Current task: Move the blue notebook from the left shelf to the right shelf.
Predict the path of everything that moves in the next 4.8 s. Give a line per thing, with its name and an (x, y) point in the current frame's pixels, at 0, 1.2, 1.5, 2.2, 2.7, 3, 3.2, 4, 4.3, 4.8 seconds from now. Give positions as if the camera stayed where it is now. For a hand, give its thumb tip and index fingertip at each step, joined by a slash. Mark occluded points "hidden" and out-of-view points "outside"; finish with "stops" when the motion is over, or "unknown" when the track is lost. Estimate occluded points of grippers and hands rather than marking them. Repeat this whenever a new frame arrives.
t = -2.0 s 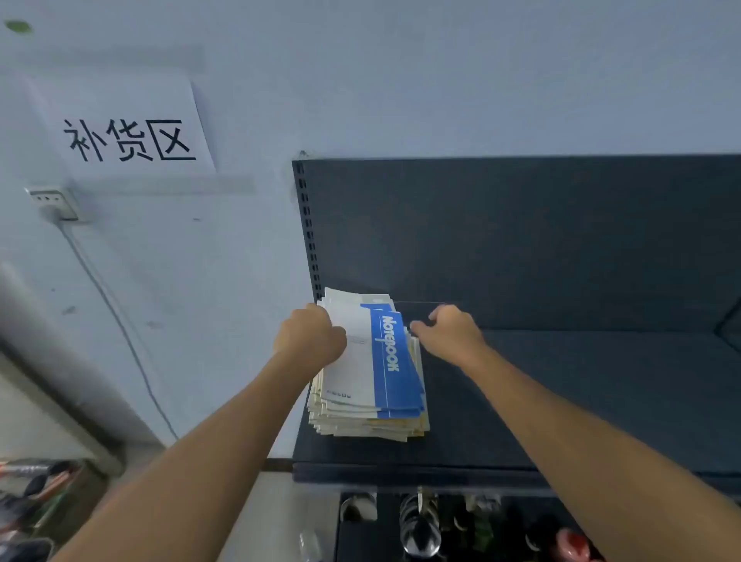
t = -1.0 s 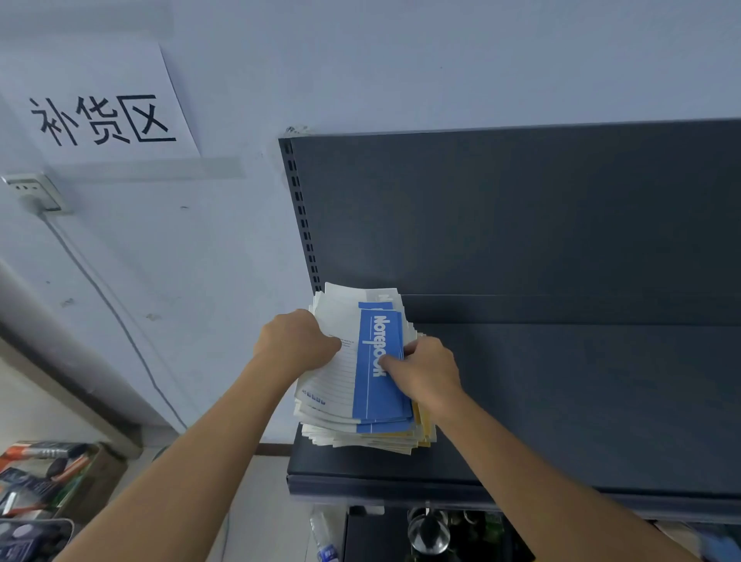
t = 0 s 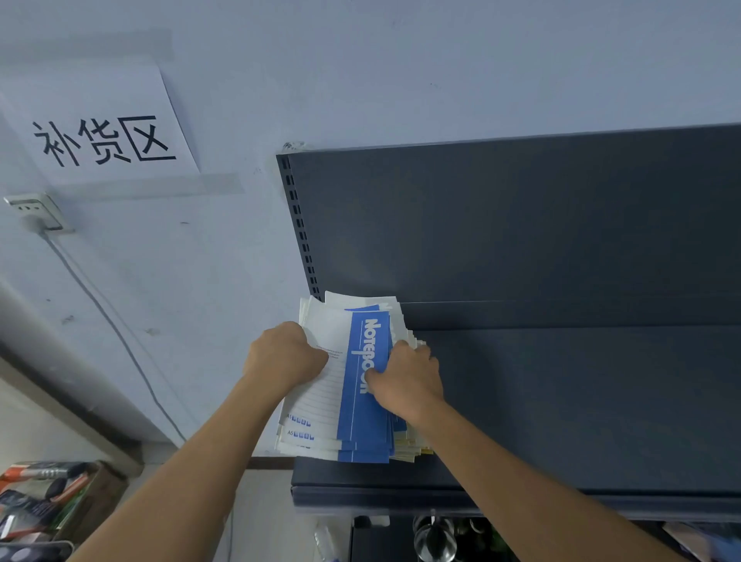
blue and white notebooks: (343, 380) outside outside outside outside outside outside outside outside outside
left hand: (311, 350)/(297, 351) (687, 360)/(653, 359) outside outside outside outside outside outside outside outside
right hand: (367, 366)/(389, 353) outside outside outside outside outside outside outside outside outside

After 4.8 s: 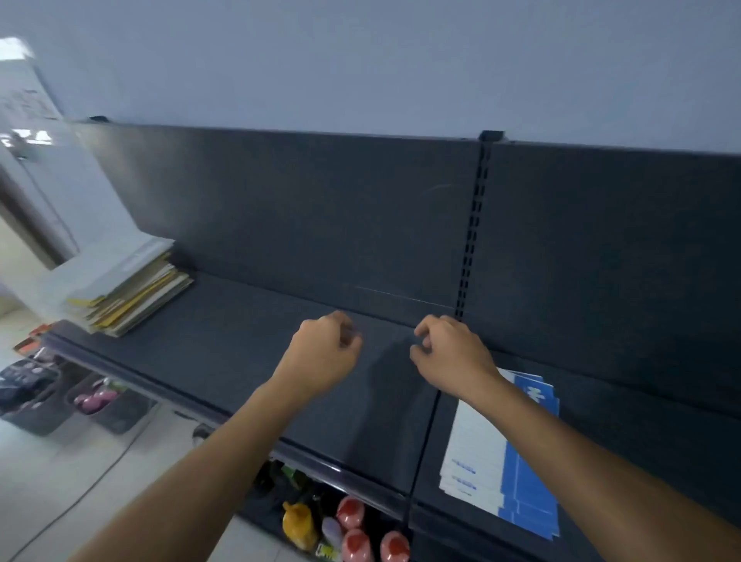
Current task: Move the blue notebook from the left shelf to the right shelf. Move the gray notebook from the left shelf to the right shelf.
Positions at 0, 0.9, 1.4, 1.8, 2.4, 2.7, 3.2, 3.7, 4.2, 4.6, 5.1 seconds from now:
gray and white notebooks: (110, 264) (110, 264) (110, 264) (110, 264) (110, 264) (111, 262) (89, 263) (76, 264) (71, 265) (85, 254) (125, 292)
left hand: (356, 334)/(354, 329) outside outside (21, 246)/(35, 244) (75, 237)/(88, 236) (90, 251)/(91, 240) (70, 257)/(60, 255) (67, 255)/(53, 254) (61, 245)/(45, 246) (72, 235)/(80, 241) (135, 266)/(133, 262)
right hand: (417, 341)/(417, 331) (30, 311)/(34, 304) (36, 268)/(44, 261) (78, 245)/(89, 241) (111, 250)/(124, 248) (122, 261)/(139, 269) (101, 271)/(97, 280) (87, 270)/(82, 280) (88, 267)/(100, 268) (100, 253)/(103, 260) (145, 303)/(134, 314)

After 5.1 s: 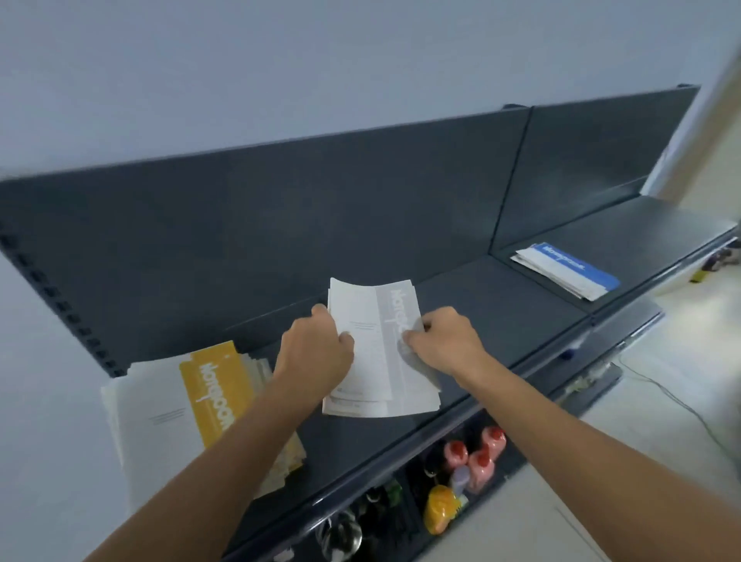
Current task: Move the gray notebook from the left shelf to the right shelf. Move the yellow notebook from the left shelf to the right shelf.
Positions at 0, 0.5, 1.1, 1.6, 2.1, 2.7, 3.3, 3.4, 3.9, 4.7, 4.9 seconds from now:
gray and white notebooks: (377, 348) (578, 311) (672, 269) (728, 253) (735, 240) (647, 234) (620, 243) (620, 244) (623, 248) hidden hidden
left hand: (340, 326)/(327, 326) (545, 285)/(528, 281) (640, 249)/(628, 245) (698, 236)/(685, 234) (704, 228)/(689, 227) (619, 236)/(611, 238) (595, 248)/(584, 249) (594, 248)/(583, 249) (593, 227)/(579, 231) (579, 323)/(556, 327) (560, 389)/(536, 395)
right hand: (413, 336)/(425, 348) (604, 307)/(608, 320) (699, 273)/(699, 285) outside outside (651, 232)/(655, 231) (620, 242)/(627, 234) (620, 243)/(628, 234) (601, 221)/(596, 221) (568, 293)/(545, 291) (548, 344)/(519, 340)

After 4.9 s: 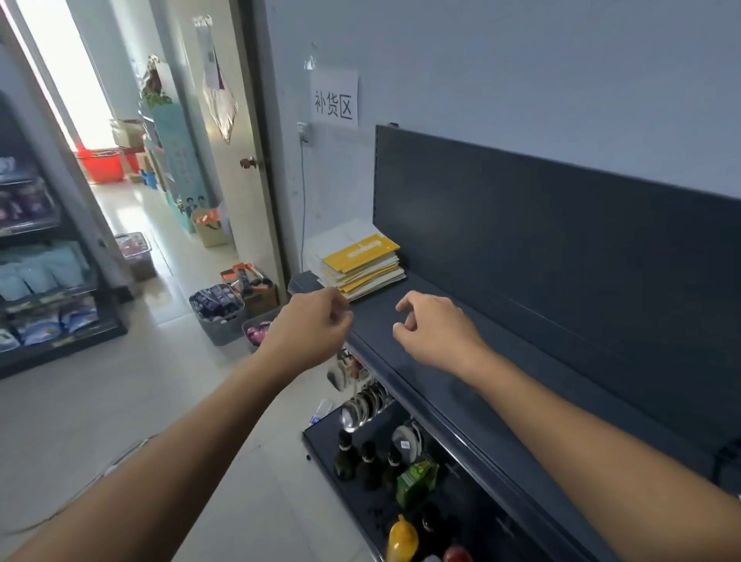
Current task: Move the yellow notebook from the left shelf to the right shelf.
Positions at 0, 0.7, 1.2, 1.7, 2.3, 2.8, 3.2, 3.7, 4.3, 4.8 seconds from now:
yellow and white notebooks: (351, 248) (351, 248) (351, 248) (351, 248) (346, 250) (338, 247) (329, 238) (357, 236) (423, 283) (562, 468)
left hand: (349, 309)/(348, 306) (268, 232)/(270, 230) (289, 212)/(295, 215) (336, 215)/(343, 218) (341, 227)/(339, 228) (337, 230)/(327, 230) (331, 218)/(327, 223) (357, 217)/(356, 225) (432, 253)/(435, 255) (580, 411)/(580, 400)
right hand: (396, 320)/(397, 307) (311, 236)/(316, 224) (329, 227)/(333, 223) (368, 236)/(374, 233) (357, 248)/(365, 259) (345, 247)/(360, 252) (354, 248)/(361, 255) (370, 235)/(371, 237) (440, 293)/(439, 294) (608, 517)/(620, 545)

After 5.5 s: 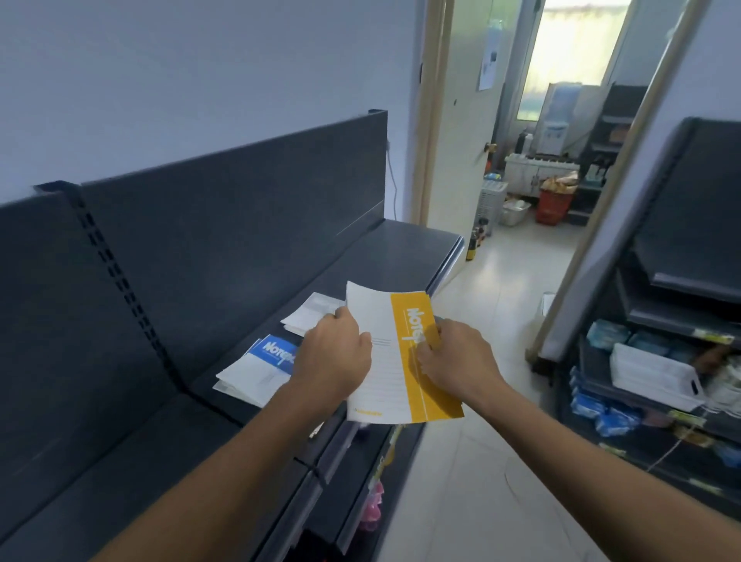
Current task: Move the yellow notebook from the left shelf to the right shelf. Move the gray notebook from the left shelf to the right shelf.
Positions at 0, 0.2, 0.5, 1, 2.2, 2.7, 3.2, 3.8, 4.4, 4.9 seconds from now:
yellow and white notebooks: (396, 356) (429, 326) (465, 284) (442, 255) (379, 278) (382, 280) (382, 280) hidden hidden hidden
left hand: (363, 325)/(348, 327) (398, 297)/(385, 297) (440, 261)/(426, 260) (416, 246)/(406, 247) (359, 283)/(345, 285) (349, 267)/(337, 270) (313, 290)/(304, 301) outside unknown
right hand: (425, 337)/(432, 347) (455, 309)/(463, 314) (485, 272)/(492, 275) (451, 242)/(454, 242) (379, 269)/(381, 268) (360, 257)/(353, 255) (318, 280)/(306, 283) outside unknown

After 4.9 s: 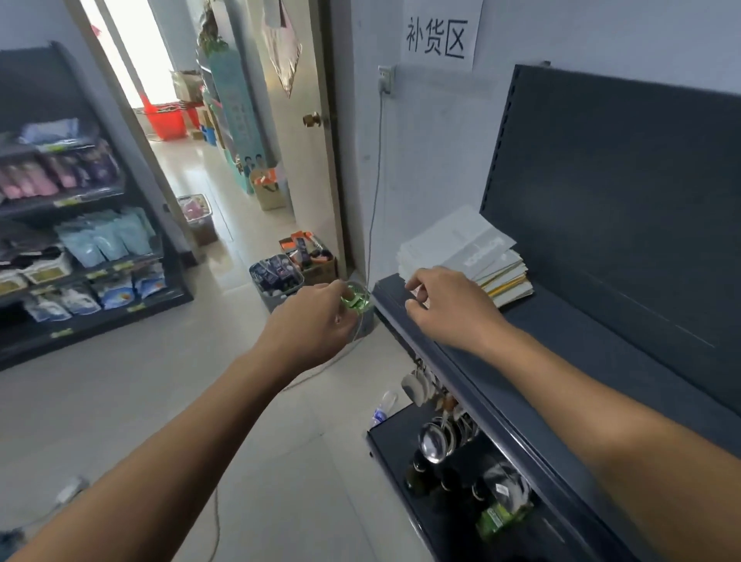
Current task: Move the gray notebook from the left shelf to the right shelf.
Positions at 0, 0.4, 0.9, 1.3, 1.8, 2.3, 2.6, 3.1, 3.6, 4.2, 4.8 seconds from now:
gray and white notebooks: (454, 246) (454, 246) (454, 246) (454, 248) (448, 258) (440, 256) (438, 254) (439, 254) (442, 249) (522, 292) outside
left hand: (358, 306)/(352, 298) (363, 257)/(368, 250) (424, 214)/(430, 212) (460, 228)/(449, 214) (444, 244)/(428, 229) (438, 235)/(424, 230) (436, 234)/(423, 227) (442, 230)/(429, 221) (446, 216)/(431, 216) (525, 251)/(517, 248) outside
right hand: (406, 298)/(407, 286) (419, 271)/(423, 263) (469, 243)/(473, 242) (493, 262)/(501, 264) (466, 263)/(475, 280) (459, 259)/(466, 272) (463, 260)/(464, 270) (467, 263)/(468, 273) (459, 257)/(471, 265) (544, 288)/(543, 295) outside

